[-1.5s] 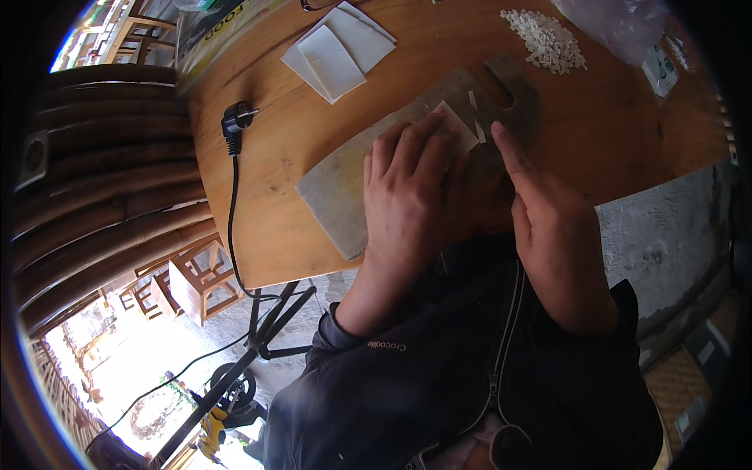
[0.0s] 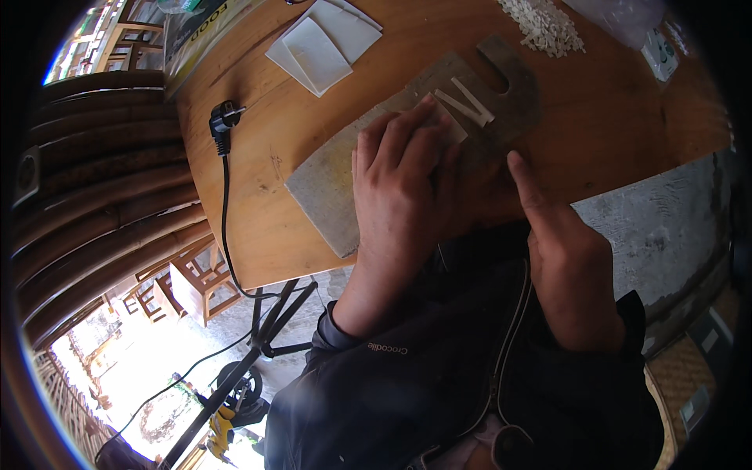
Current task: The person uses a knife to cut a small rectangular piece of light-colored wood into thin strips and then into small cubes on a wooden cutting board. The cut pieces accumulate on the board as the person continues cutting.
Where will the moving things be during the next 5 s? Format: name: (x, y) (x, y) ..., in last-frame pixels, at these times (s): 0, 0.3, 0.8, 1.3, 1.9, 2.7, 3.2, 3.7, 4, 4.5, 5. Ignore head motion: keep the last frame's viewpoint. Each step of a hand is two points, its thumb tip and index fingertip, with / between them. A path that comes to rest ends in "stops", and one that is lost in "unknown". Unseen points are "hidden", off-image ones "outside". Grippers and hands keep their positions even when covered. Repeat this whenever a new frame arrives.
blue-handled knife: (508, 150) (481, 129) (462, 125) (474, 147) (499, 131) (456, 125) (470, 151) (501, 135) (456, 138) (445, 124) (474, 160)
thin light-colored wood piece: (445, 128) (444, 123) (440, 124) (442, 124) (439, 124) (432, 123) (436, 125) (435, 127) (434, 129) stops
left hand: (447, 148)/(442, 123) (446, 150)/(437, 126) (447, 154)/(439, 125) (444, 153)/(438, 126) (444, 148)/(438, 131) (448, 152)/(438, 132) (441, 152)/(435, 130) (439, 149)/(436, 130) (436, 152)/(431, 133) (439, 159)/(435, 133) (435, 160)/(433, 130)
right hand: (533, 225)/(515, 153) (522, 209)/(487, 135) (499, 202)/(464, 125) (502, 228)/(480, 155) (523, 213)/(503, 137) (484, 204)/(463, 132) (496, 233)/(475, 162) (528, 217)/(505, 140) (503, 211)/(465, 137) (489, 204)/(452, 131) (505, 242)/(479, 169)

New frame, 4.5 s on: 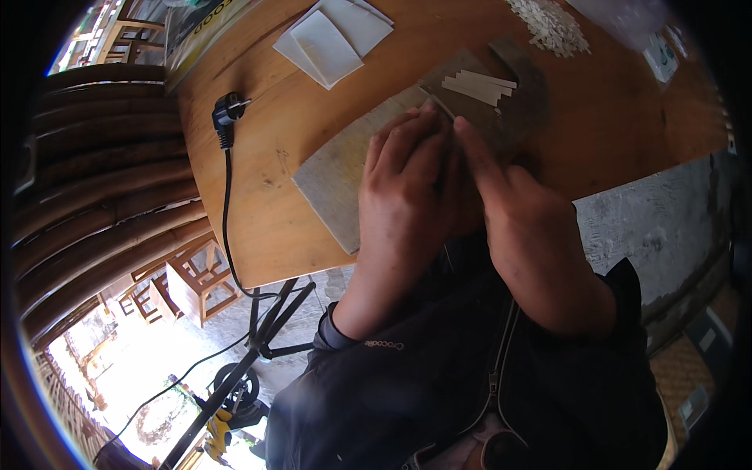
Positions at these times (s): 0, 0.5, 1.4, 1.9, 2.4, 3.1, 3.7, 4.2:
blue-handled knife: (455, 120) (483, 157) (461, 131) (453, 127) (477, 150) (470, 132) (448, 128) (463, 145)
left hand: (448, 154)/(444, 129) (444, 156)/(442, 125) (450, 157)/(440, 132) (446, 163)/(439, 139) (443, 163)/(440, 135) (443, 160)/(438, 139) (444, 171)/(438, 142) (441, 170)/(437, 138)
right hand: (497, 201)/(462, 127) (512, 238)/(488, 165) (505, 200)/(470, 128) (505, 205)/(457, 133) (523, 231)/(484, 160) (518, 207)/(479, 135) (495, 209)/(456, 135) (489, 225)/(467, 157)

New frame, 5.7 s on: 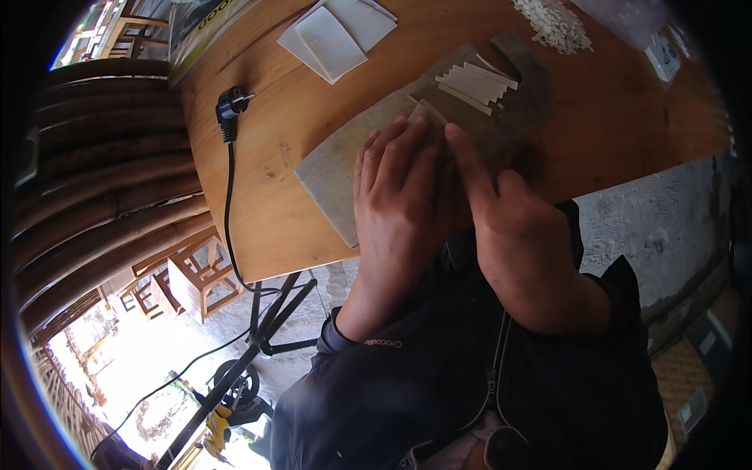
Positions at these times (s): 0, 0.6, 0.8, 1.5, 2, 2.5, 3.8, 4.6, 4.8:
blue-handled knife: (447, 123) (481, 162) (487, 147) (451, 136) (449, 137) (459, 150) (440, 131) (497, 145) (467, 148)
thin light-colored wood piece: (429, 122) (431, 130) (431, 132) (432, 137) (429, 134) (432, 135) (421, 132) (422, 144) (425, 145)
left hand: (444, 166)/(438, 141) (440, 164)/(436, 136) (439, 162)/(435, 136) (438, 167)/(432, 134) (437, 168)/(431, 135) (437, 168)/(432, 138) (439, 171)/(428, 138) (436, 171)/(424, 142) (434, 171)/(421, 139)
right hand: (477, 205)/(455, 139) (510, 238)/(484, 171) (523, 222)/(498, 153) (496, 211)/(457, 137) (495, 213)/(454, 143) (505, 228)/(465, 158) (473, 211)/(451, 143) (523, 226)/(502, 151) (507, 221)/(474, 150)

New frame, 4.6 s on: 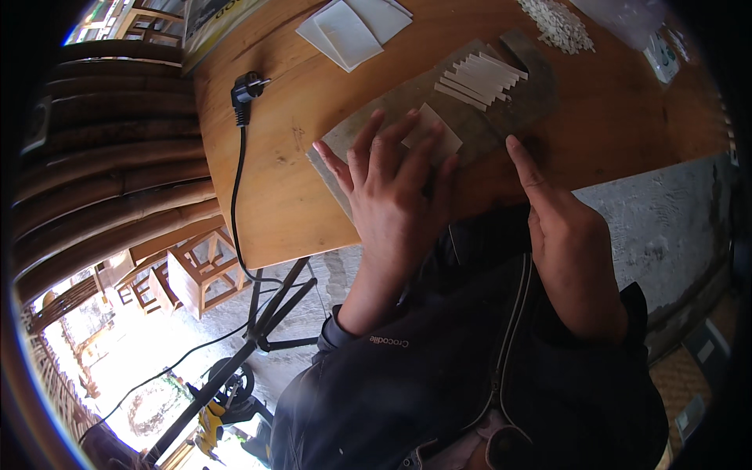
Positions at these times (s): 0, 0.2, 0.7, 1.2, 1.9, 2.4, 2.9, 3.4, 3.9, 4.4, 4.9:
blue-handled knife: (504, 136) (476, 137) (454, 133) (449, 129) (479, 166) (485, 138) (453, 141) (449, 141) (494, 155) (451, 144) (442, 138)
right hand: (528, 216)/(509, 140) (513, 210)/(483, 138) (490, 203)/(463, 129) (479, 205)/(458, 135) (513, 247)/(487, 175) (516, 214)/(494, 138) (489, 215)/(463, 139) (481, 221)/(458, 152) (525, 230)/(502, 160) (493, 214)/(457, 143) (468, 215)/(448, 149)

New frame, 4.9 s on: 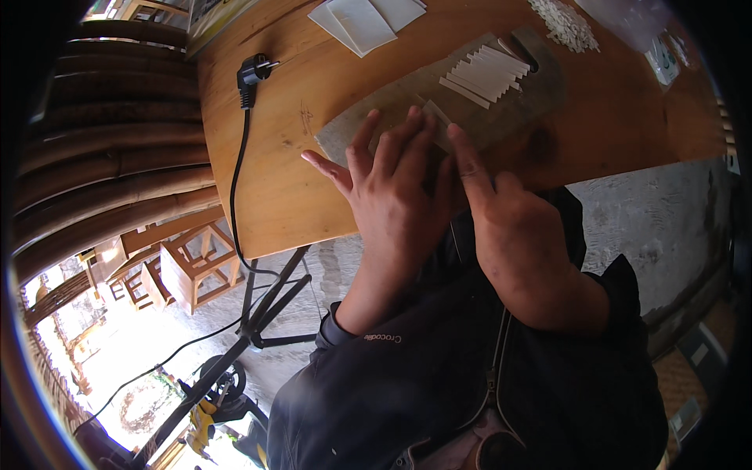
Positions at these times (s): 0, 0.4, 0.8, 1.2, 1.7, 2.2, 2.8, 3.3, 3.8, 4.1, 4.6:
blue-handled knife: (449, 126) (480, 161) (499, 123) (455, 137) (450, 133) (490, 150) (449, 140) (460, 153) (497, 161) (467, 151) (447, 143)
right hand: (473, 203)/(455, 136) (512, 238)/(486, 167) (520, 202)/(503, 126) (496, 202)/(463, 133) (478, 208)/(460, 137) (527, 225)/(501, 154) (481, 211)/(460, 139) (496, 227)/(468, 157) (528, 230)/(504, 162) (504, 221)/(476, 146) (503, 203)/(454, 141)

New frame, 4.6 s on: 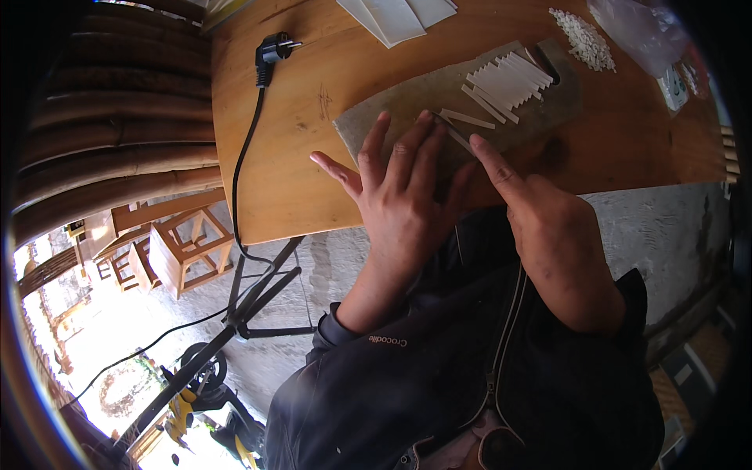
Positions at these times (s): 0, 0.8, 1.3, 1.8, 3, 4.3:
blue-handled knife: (469, 142) (486, 148) (511, 145) (566, 128) (532, 147) (519, 155)
thin light-colored wood piece: (455, 135) (454, 137) (453, 134) (470, 133) (476, 123) (473, 129)
left hand: (457, 168)/(441, 129) (456, 167)/(440, 129) (469, 153)/(432, 132) (574, 306)/(581, 286) (469, 156)/(473, 129) (455, 157)/(470, 133)
right hand: (517, 208)/(478, 141) (523, 212)/(499, 144) (537, 202)/(517, 133) (573, 165)/(564, 105) (561, 200)/(535, 129) (565, 206)/(523, 141)

